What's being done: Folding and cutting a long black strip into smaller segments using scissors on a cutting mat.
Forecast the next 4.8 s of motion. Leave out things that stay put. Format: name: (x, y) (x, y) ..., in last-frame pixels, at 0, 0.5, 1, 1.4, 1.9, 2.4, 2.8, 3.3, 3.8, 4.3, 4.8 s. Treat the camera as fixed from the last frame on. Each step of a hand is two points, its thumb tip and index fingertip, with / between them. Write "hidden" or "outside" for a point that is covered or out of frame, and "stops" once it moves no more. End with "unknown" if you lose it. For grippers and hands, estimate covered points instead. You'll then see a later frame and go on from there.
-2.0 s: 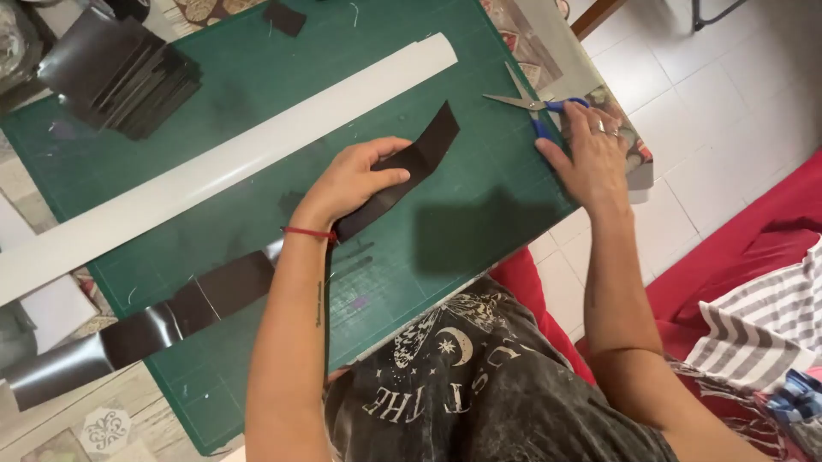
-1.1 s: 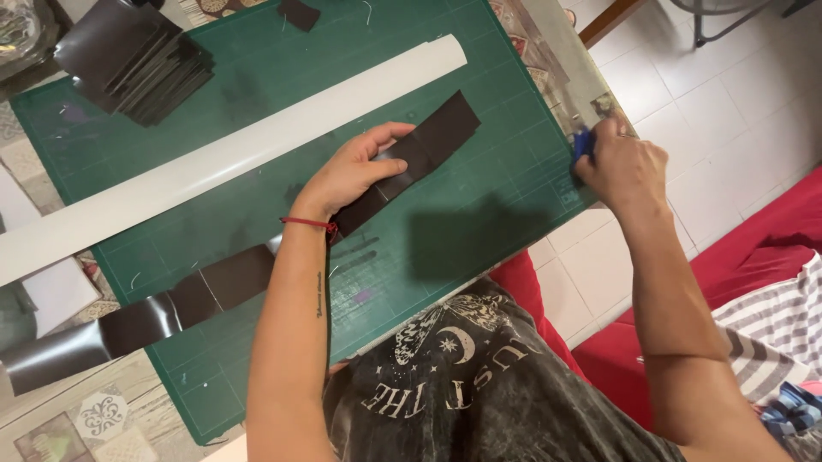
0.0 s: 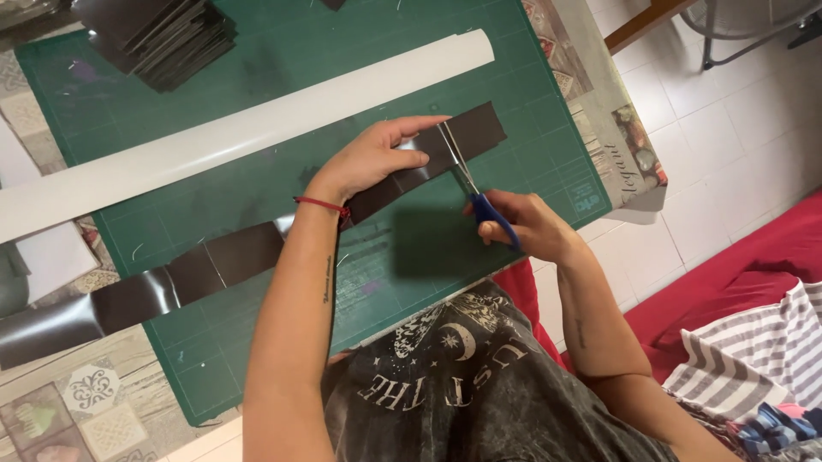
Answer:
blue-handled scissors: (475, 195) (477, 195) (473, 196) (475, 197) (474, 198) (477, 194) (473, 118) (527, 148) (487, 217) (468, 196) (470, 197)
long glossy black strip: (266, 244) (267, 244) (268, 243) (269, 243) (267, 243) (247, 254) (250, 251) (281, 235) stops
left hand: (428, 156)/(450, 114) (428, 158)/(455, 111) (427, 161)/(451, 113) (423, 162)/(449, 115) (425, 164)/(452, 118) (424, 163)/(440, 102) (430, 163)/(445, 107) (433, 163)/(447, 139) (433, 157)/(447, 131) stops
right hand: (471, 225)/(473, 223) (477, 227)/(474, 231) (473, 228)/(470, 227) (468, 232)/(470, 227) (467, 229)/(471, 228) (469, 225)/(470, 222) (447, 154)/(461, 121) (502, 184)/(515, 154) (482, 250)/(485, 234) (467, 230)/(466, 224) (462, 230)/(466, 228)

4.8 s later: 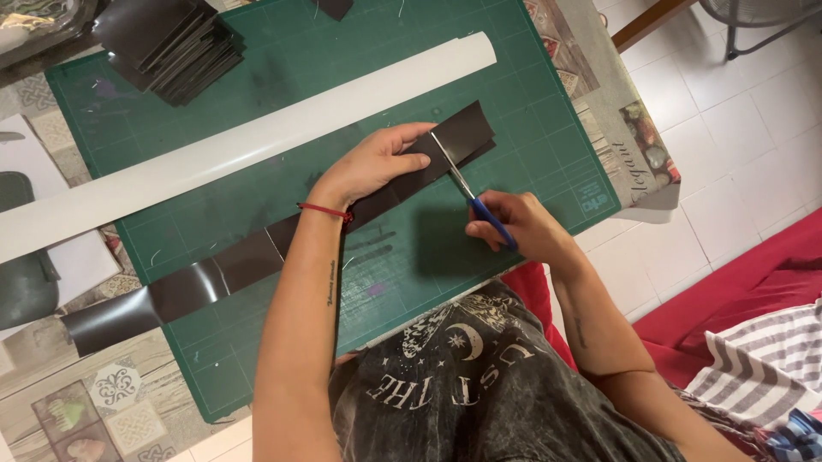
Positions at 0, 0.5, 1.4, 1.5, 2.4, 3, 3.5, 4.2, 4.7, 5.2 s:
blue-handled scissors: (471, 196) (472, 200) (477, 194) (484, 182) (530, 125) (498, 210) (471, 193) stops
long glossy black strip: (285, 240) (284, 239) (264, 250) (264, 250) (318, 224) (332, 227) stops
left hand: (429, 162)/(447, 127) (429, 164)/(444, 128) (425, 163)/(442, 123) (427, 163)/(442, 120) (428, 159)/(428, 154) (421, 147)/(421, 141) (424, 154)/(425, 149) stops
right hand: (464, 229)/(468, 227) (466, 232)/(469, 228) (469, 228)/(469, 223) (469, 216)/(470, 200) (494, 161)/(511, 137) (497, 244)/(507, 238) (467, 228)/(473, 218) stops

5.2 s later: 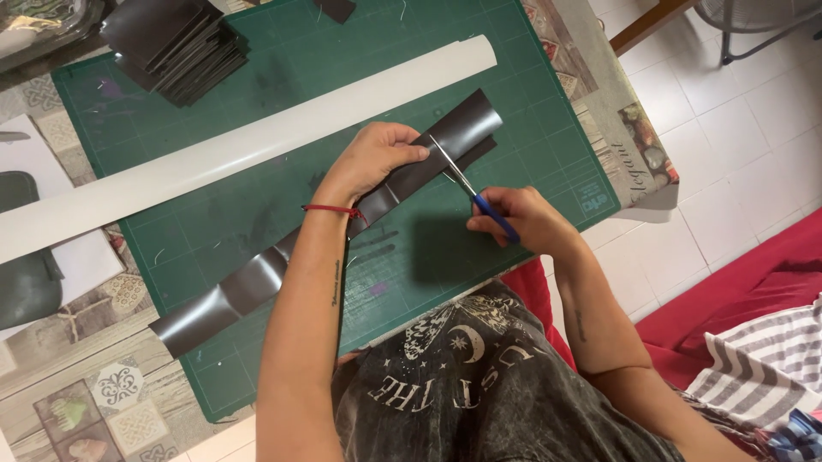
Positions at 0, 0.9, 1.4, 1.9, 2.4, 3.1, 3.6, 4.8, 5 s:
blue-handled scissors: (471, 194) (466, 192) (469, 118) (532, 154) (482, 189) (481, 187) (479, 187) (538, 140) (516, 208)
long glossy black strip: (331, 228) (296, 246) (301, 240) (371, 207) (375, 206) (375, 208) (352, 223) (386, 196) (390, 192)
left hand: (425, 156)/(428, 154) (421, 151)/(427, 160) (430, 159)/(433, 155) (423, 153)/(427, 149) (430, 156)/(436, 146) (432, 158)/(444, 144) (437, 164)/(450, 148) (430, 165)/(442, 145) (430, 163)/(442, 130)
right hand: (471, 225)/(472, 224) (459, 222)/(468, 222) (447, 153)/(455, 123) (510, 188)/(520, 166) (476, 226)/(484, 216) (474, 221)/(480, 214) (472, 219)/(478, 215) (509, 171)/(522, 147) (516, 248)/(519, 233)

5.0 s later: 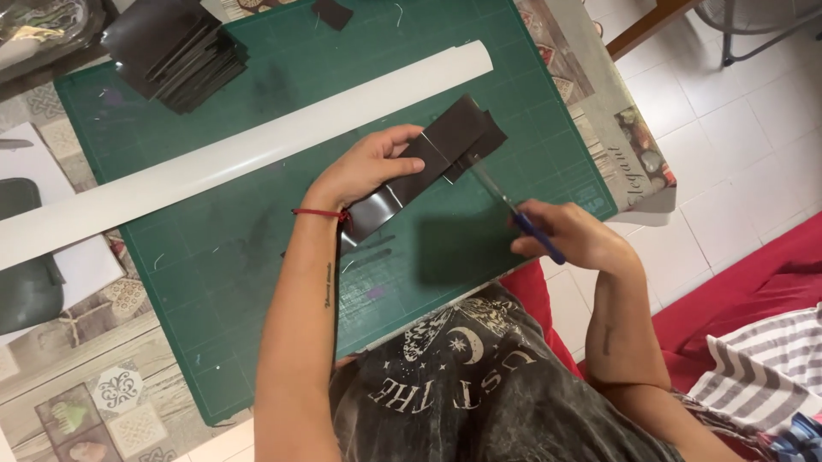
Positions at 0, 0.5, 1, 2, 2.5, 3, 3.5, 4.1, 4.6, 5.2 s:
blue-handled scissors: (514, 210) (473, 198) (472, 197) (479, 184) (524, 102) (506, 215) (478, 195) stops
long glossy black strip: (388, 195) (389, 198) (387, 197) (370, 215) (415, 176) (421, 155) (428, 164) stops
left hand: (427, 166)/(439, 133) (430, 169)/(440, 127) (434, 170)/(446, 126) (426, 172)/(429, 113) (424, 178)/(435, 143) (429, 161)/(430, 143) (433, 167)/(440, 152) (433, 165)/(442, 150) (438, 165)/(445, 152) (431, 151)/(439, 158)
right hand: (514, 251)/(517, 236) (466, 236)/(470, 224) (467, 230)/(471, 225) (465, 217)/(472, 211) (480, 133)/(498, 111) (504, 249)/(515, 239) (471, 227)/(478, 222) stops

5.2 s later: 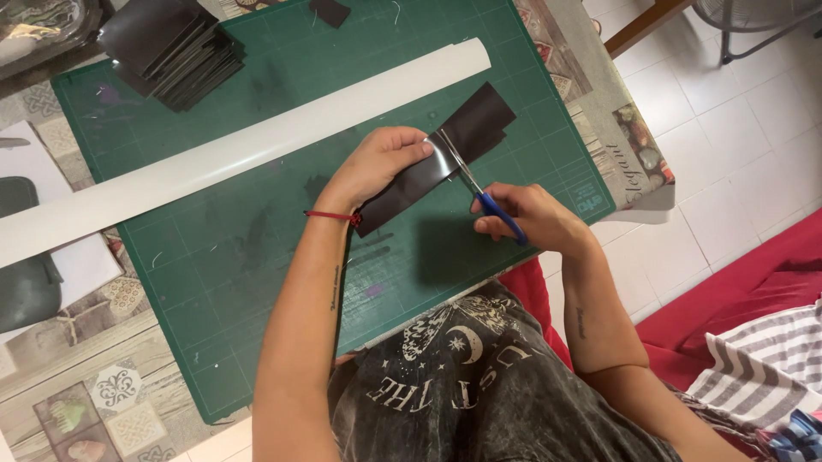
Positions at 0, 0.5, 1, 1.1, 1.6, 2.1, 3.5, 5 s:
blue-handled scissors: (479, 193) (481, 193) (478, 192) (479, 193) (497, 151) (563, 88) (476, 184) (479, 186)
long glossy black strip: (433, 162) (432, 163) (408, 191) (408, 192) (410, 191) (456, 145) (453, 134) (453, 133)
left hand: (430, 148)/(438, 155) (428, 148)/(435, 155) (432, 155)/(437, 163) (430, 154)/(437, 162) (438, 156)/(446, 163) (437, 172)/(444, 162) (435, 159)/(439, 147) (436, 158)/(443, 146)
right hand: (471, 229)/(476, 218) (475, 225)/(478, 220) (472, 223)/(475, 220) (473, 224)/(477, 222) (467, 188)/(476, 163) (510, 115)/(528, 98) (468, 219)/(473, 210) (470, 218)/(477, 213)

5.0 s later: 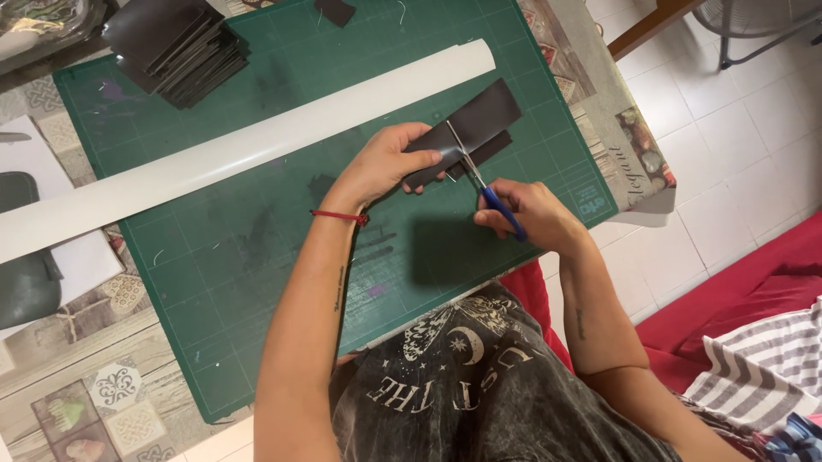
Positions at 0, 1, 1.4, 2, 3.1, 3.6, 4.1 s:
blue-handled scissors: (482, 187) (477, 192) (521, 164) (549, 109) (528, 120) stops
long glossy black strip: (457, 135) (434, 174) (437, 149) (471, 144) stops
black water bottle: hidden hidden outside outside outside (507, 214) (477, 251)
steel bottle cap with loop strap: hidden hidden hidden hidden hidden (555, 121) (493, 220)
left hand: (440, 160)/(446, 148) (439, 153)/(448, 166) (436, 136)/(435, 140) (408, 58)/outside outside (581, 199)/(547, 89) (552, 239)/(529, 194)
right hand: (472, 220)/(480, 214) (470, 224)/(480, 222) (499, 193)/(507, 174) (525, 162)/(574, 81) (523, 135)/(534, 102) (513, 265)/(468, 195) (445, 288)/(455, 188)

